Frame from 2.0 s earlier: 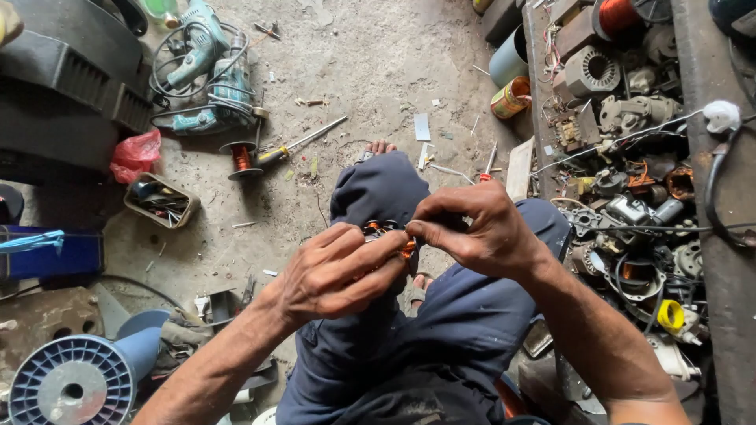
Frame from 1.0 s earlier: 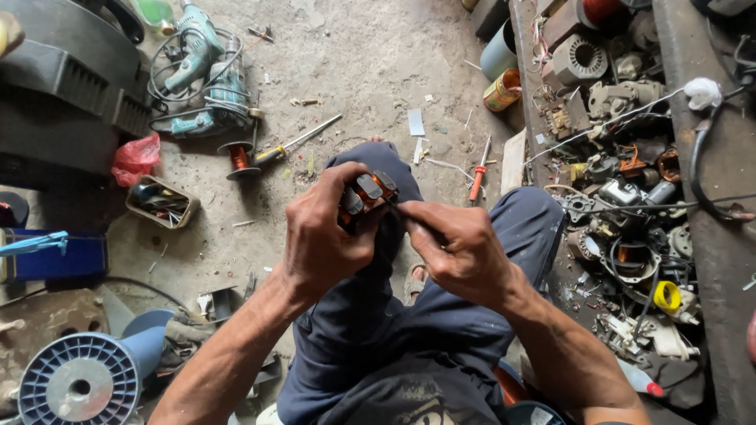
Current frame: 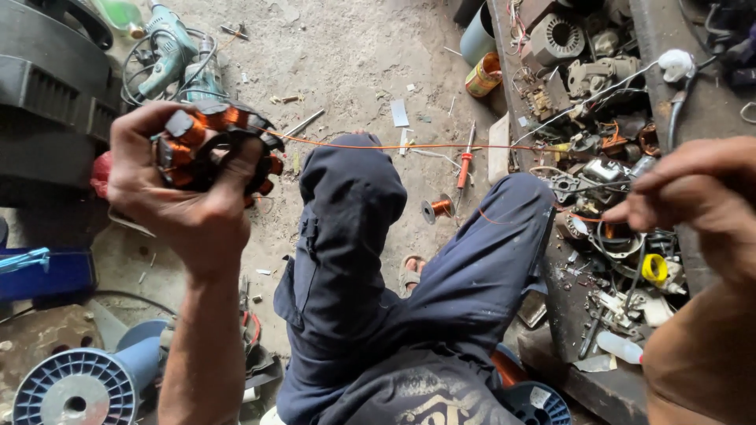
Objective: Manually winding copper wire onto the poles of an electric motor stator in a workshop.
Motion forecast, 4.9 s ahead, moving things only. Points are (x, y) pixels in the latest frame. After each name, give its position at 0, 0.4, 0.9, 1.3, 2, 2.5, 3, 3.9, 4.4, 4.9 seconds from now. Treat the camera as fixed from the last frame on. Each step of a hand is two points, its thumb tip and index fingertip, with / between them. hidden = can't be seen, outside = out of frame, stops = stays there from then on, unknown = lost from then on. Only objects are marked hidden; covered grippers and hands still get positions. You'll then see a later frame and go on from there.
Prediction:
motor stator with copper coils: (217, 151) (276, 165) (322, 186) (330, 175) (333, 179) (333, 189) (336, 193) (342, 184) (339, 188) (336, 187)
thin copper wire strand: (437, 146) (449, 180) (364, 190) (365, 188) (364, 181) (366, 172) (370, 171) (375, 193) (372, 190) (365, 192)
left hand: (256, 136)/(185, 106) (308, 164)/(257, 124) (355, 189)/(329, 154) (353, 187)/(332, 144) (367, 192)/(351, 159) (371, 210)/(360, 171) (355, 213)/(355, 175) (363, 202)/(354, 156) (370, 217)/(359, 166) (379, 205)/(351, 171)
right hand: (668, 184)/(650, 176) (618, 170)/(598, 163) (368, 206)/(361, 192) (367, 192)/(367, 192) (367, 179)/(364, 179) (368, 172)/(370, 171) (371, 180)/(368, 182) (382, 198)/(373, 197) (382, 184)/(375, 185) (373, 186)/(370, 189)

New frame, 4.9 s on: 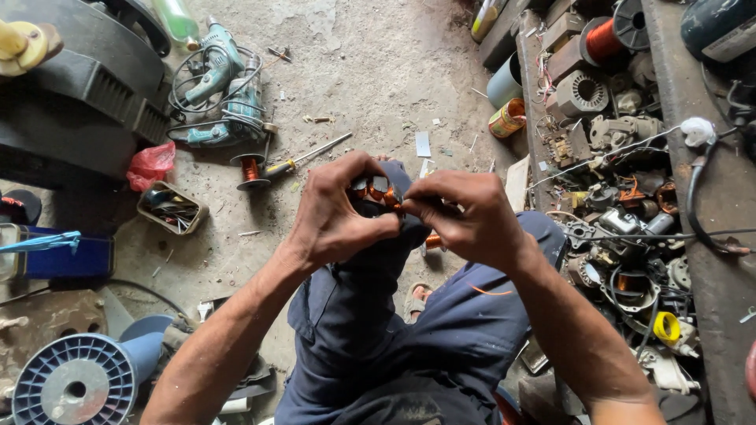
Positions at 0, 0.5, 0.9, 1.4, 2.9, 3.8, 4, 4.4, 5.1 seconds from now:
thin copper wire strand: (402, 204) (403, 192) (405, 194) (410, 221) (400, 195) (408, 214) (408, 214) (403, 199) (406, 206)
left hand: (412, 218)/(389, 183) (402, 228)/(398, 193) (384, 227)/(395, 188) (395, 221)/(396, 179) (404, 226)/(398, 194) (396, 223)/(399, 181) (412, 238)/(400, 191) (416, 223)/(396, 192) (397, 234)/(399, 191)
right hand: (409, 200)/(407, 202) (406, 194)/(404, 193) (409, 202)/(400, 200) (417, 227)/(408, 229) (403, 193)/(404, 198) (414, 214)/(409, 215) (418, 205)/(416, 208) (409, 194)/(412, 196) (414, 213)/(396, 214)

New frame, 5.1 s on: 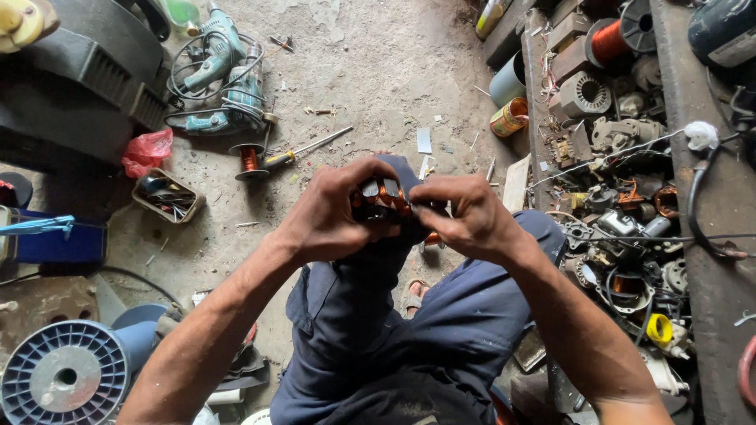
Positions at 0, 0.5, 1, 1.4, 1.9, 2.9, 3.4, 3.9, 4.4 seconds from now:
thin copper wire strand: (411, 201) (414, 214) (409, 189) (409, 192) (415, 224) (408, 192) (420, 223) (412, 192) (411, 205)
right hand: (419, 208)/(401, 209) (423, 212)/(415, 215) (412, 184)/(417, 188) (411, 194)/(411, 197) (424, 230)/(417, 232) (411, 198)/(411, 201) (429, 230)/(421, 232) (413, 191)/(417, 194) (417, 212)/(407, 212)

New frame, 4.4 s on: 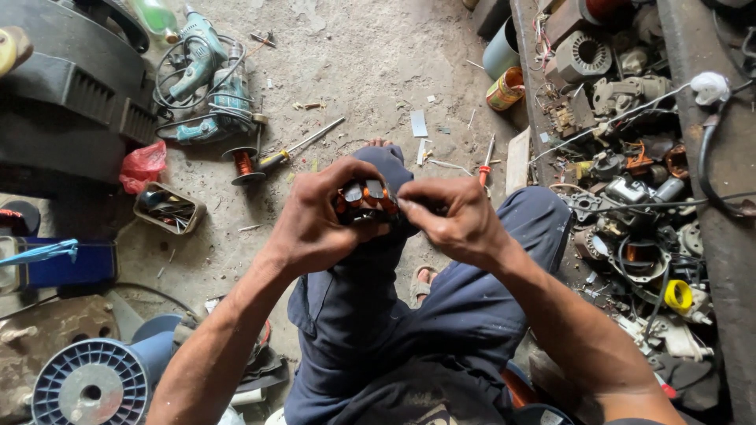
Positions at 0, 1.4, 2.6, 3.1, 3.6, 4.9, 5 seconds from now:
thin copper wire strand: (398, 199) (403, 219) (399, 199) (415, 221) (416, 221) (400, 188) (403, 191)
right hand: (405, 207)/(395, 207) (411, 230)/(400, 229) (405, 206)/(394, 201) (423, 221)/(417, 220) (426, 222)/(422, 223) (404, 191)/(405, 193) (408, 192)/(404, 194)

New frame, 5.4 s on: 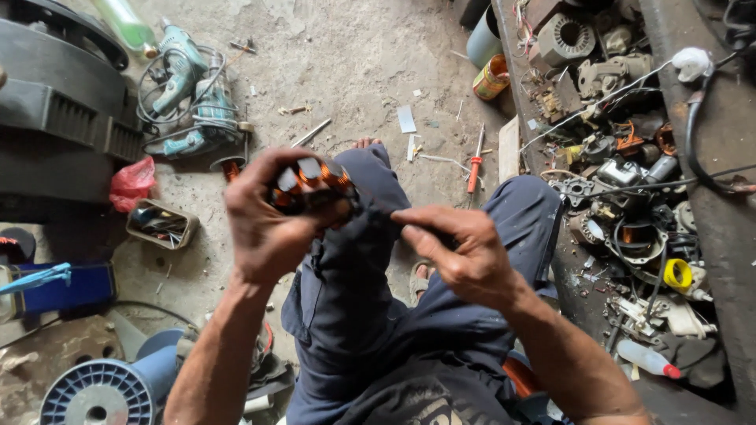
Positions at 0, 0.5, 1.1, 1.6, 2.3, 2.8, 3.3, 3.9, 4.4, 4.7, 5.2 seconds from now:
motor stator with copper coils: (310, 189) (100, 114) (274, 191) (324, 203) (340, 202) (338, 199) (339, 199) (346, 205) stops
thin copper wire strand: (378, 209) (362, 152) (365, 181) (367, 206) (378, 204) (374, 187) (377, 180) (385, 188) (380, 194) (386, 201) (383, 221)
left hand: (353, 205)/(323, 160) (132, 88)/(73, 91) (320, 202)/(270, 153) (360, 210)/(341, 177) (373, 225)/(363, 183) (366, 227)/(357, 181) (362, 228)/(359, 186) (369, 230)/(372, 185) (371, 232)/(376, 184) (372, 230)/(373, 183) (377, 229)/(367, 181)
right hand: (408, 227)/(394, 220) (534, 229)/(525, 209) (502, 256)/(491, 197) (375, 221)/(362, 210) (387, 200)/(380, 202) (376, 188)/(380, 189) (381, 183)/(379, 174) (388, 190)/(383, 185) (385, 199)/(377, 193) (387, 209)/(378, 198) (391, 229)/(384, 231)

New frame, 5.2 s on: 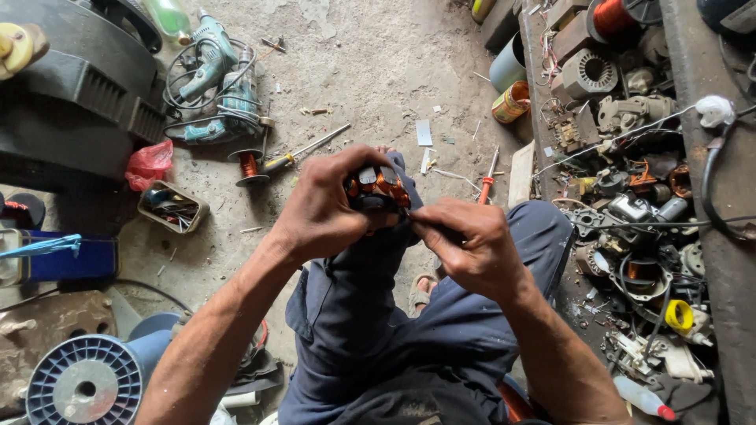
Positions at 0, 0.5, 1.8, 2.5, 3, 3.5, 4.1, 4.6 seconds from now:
thin copper wire strand: (409, 215) (411, 184) (415, 185) (411, 215) (416, 195) (408, 188) (413, 205) (405, 180)
right hand: (415, 223)/(408, 225) (417, 184)/(413, 188) (422, 186)/(417, 184) (420, 226)/(407, 223) (427, 193)/(421, 193) (413, 192)/(409, 194) (417, 207)/(411, 206) (408, 181)/(412, 187)

